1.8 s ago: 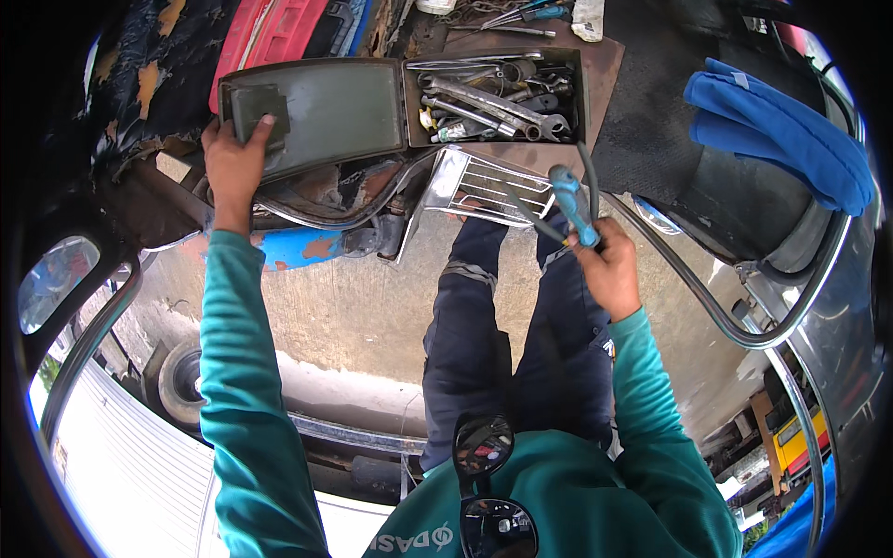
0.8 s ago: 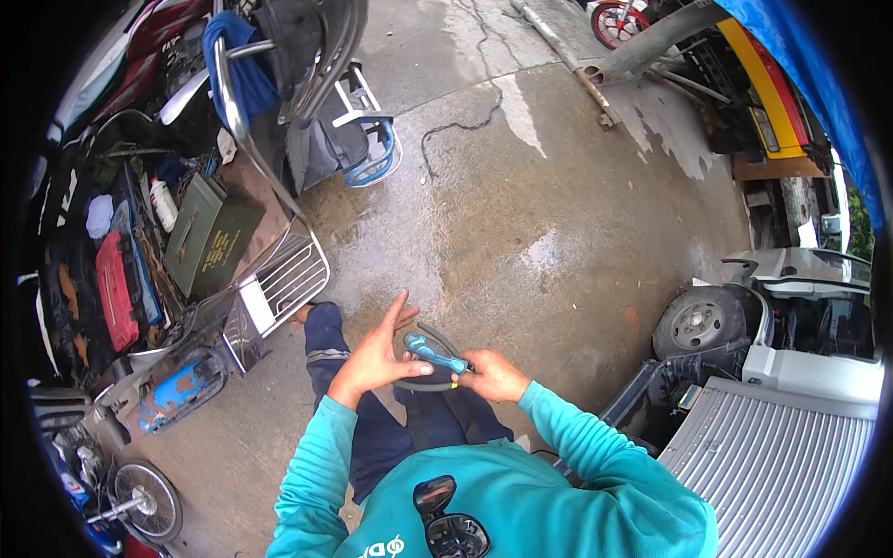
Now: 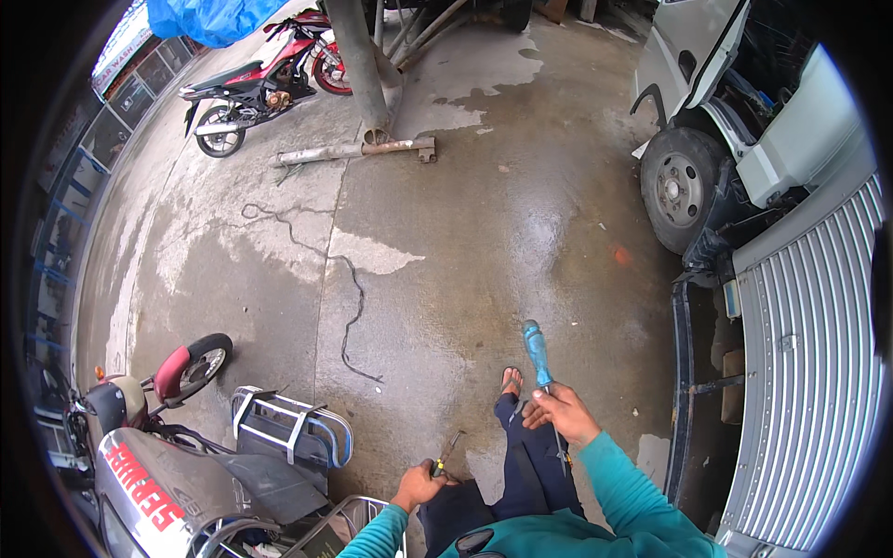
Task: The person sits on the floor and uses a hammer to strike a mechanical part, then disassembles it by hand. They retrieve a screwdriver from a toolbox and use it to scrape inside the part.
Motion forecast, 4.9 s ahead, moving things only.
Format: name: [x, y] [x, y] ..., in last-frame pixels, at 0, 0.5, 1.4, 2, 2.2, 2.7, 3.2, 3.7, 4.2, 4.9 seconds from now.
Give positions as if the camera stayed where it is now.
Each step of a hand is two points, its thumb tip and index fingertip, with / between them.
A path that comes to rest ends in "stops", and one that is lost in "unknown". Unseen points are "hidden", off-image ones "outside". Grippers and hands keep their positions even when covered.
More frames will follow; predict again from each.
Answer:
long blue-handled screwdriver: [544, 379] [589, 224] [603, 108] [604, 77] [607, 66] [620, 50] [638, 50] [665, 48] [699, 78] [707, 120]
green and yellow handled pliers: [440, 465] [467, 261] [491, 72] [489, 56] [519, 37] [575, 21] [622, 29] [652, 34] [699, 85] [708, 127]
metal gear housing with shaft: hidden hidden hidden hidden hidden hidden hidden hidden [730, 113] [716, 146]
left hand: [447, 478]/[432, 470] [422, 282]/[406, 289] [502, 68]/[491, 68] [500, 52]/[491, 55] [527, 33]/[521, 34] [581, 18]/[580, 20] [626, 24]/[627, 27] [656, 30]/[656, 33] [705, 81]/[703, 83] [715, 141]/[712, 146]
right hand: [536, 398]/[529, 402] [595, 221]/[591, 224] [564, 190]/[564, 197] [599, 74]/[601, 78] [602, 64]/[603, 67] [615, 46]/[613, 48] [636, 46]/[635, 49] [664, 44]/[662, 45] [698, 76]/[696, 76] [712, 123]/[708, 125]

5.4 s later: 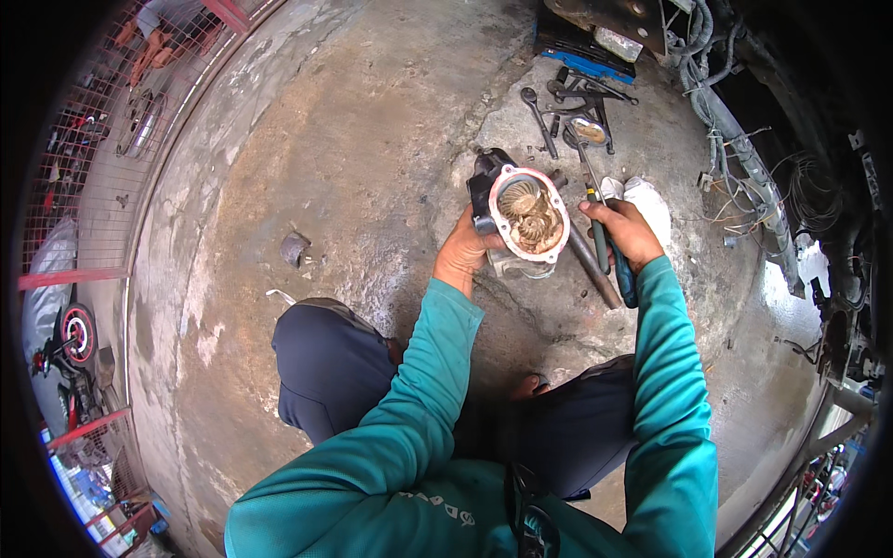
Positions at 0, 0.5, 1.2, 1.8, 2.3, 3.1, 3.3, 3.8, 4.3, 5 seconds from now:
long blue-handled screwdriver: [610, 230] [624, 237] [576, 193] [542, 223] [555, 219] [558, 220] [556, 226] [572, 237] [565, 240] [618, 254]
green and yellow handled pliers: [593, 199] [611, 221] [596, 234] stops
metal gear housing with shaft: [519, 212] [510, 200] [453, 199] [438, 195] [440, 194] [438, 195] [439, 196] [442, 183] [441, 182] [469, 208]
left hand: [504, 233]/[507, 191] [477, 217]/[495, 180] [422, 227]/[438, 173] [411, 233]/[423, 170] [410, 235]/[423, 169] [406, 237]/[424, 171] [410, 237]/[426, 170] [441, 223]/[424, 172] [449, 214]/[429, 180] [462, 243]/[444, 207]
right hand: [585, 204]/[594, 218] [600, 237]/[626, 238] [592, 214]/[578, 182] [566, 247]/[550, 215] [592, 245]/[564, 212] [598, 243]/[574, 211] [592, 245]/[571, 215] [602, 256]/[588, 235] [586, 254]/[581, 243] [633, 283]/[624, 274]

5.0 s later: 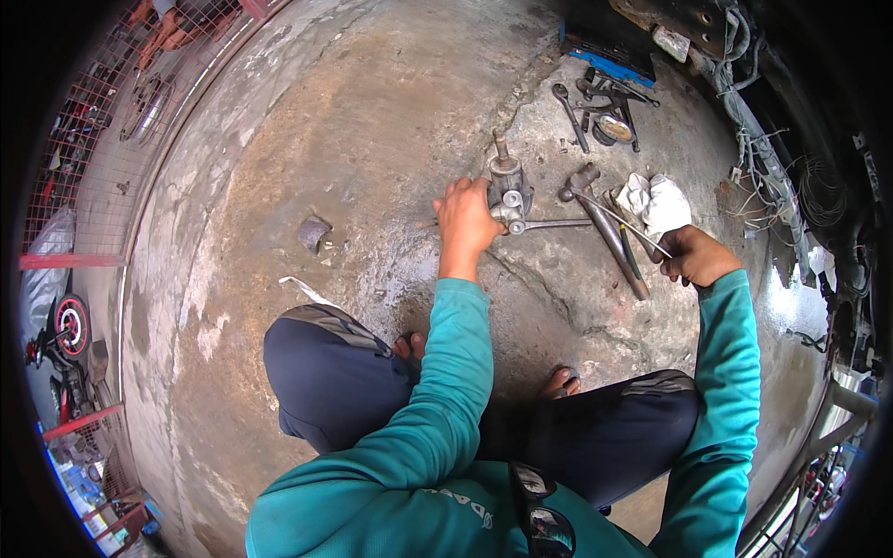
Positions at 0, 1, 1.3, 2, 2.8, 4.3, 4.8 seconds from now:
long blue-handled screwdriver: [653, 244] [602, 269] [620, 287] [610, 335] [595, 352] [603, 346] [619, 313]
metal gear housing with shaft: [505, 195] [495, 259] [497, 259] [500, 272] [496, 276] stops
left hand: [499, 230]/[481, 192] [489, 287]/[482, 237] [502, 294]/[480, 236] [488, 297]/[495, 248] stops
right hand: [668, 271]/[658, 264] [608, 291]/[602, 262] [624, 314]/[623, 283] [626, 358]/[626, 343] [606, 375]/[608, 364] [615, 364]/[616, 347] [634, 330]/[641, 322]

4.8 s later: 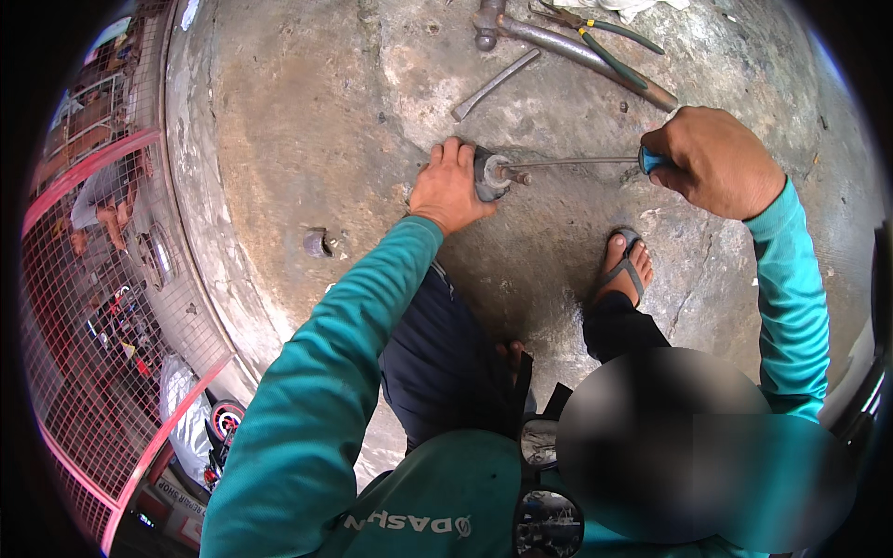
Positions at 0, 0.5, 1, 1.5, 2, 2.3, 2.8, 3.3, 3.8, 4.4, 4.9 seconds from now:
long blue-handled screwdriver: [631, 159] [638, 177] [618, 161] [630, 167] [630, 174] [603, 214] [603, 227] [620, 263] [492, 316] [486, 316] [498, 298]
metal gear housing with shaft: [490, 174] [498, 176] [499, 177] [504, 172] [488, 182] [462, 203] [465, 186] [454, 178] [457, 172] [461, 171] [474, 158]
left hand: [489, 203]/[469, 147] [491, 205]/[473, 149] [491, 206]/[475, 150] [495, 203]/[477, 150] [482, 210]/[474, 153] [465, 225]/[461, 163] [489, 211]/[442, 148] [463, 206]/[419, 169] [466, 204]/[430, 151] [471, 197]/[459, 153] [478, 183]/[460, 136]
right hand: [664, 176]/[669, 160] [664, 197]/[669, 182] [668, 186]/[663, 166] [663, 180]/[672, 170] [687, 198]/[670, 170] [661, 234]/[638, 200] [652, 260]/[640, 223] [686, 325]/[666, 264] [559, 368]/[526, 322] [523, 369]/[504, 327] [527, 347]/[511, 296]

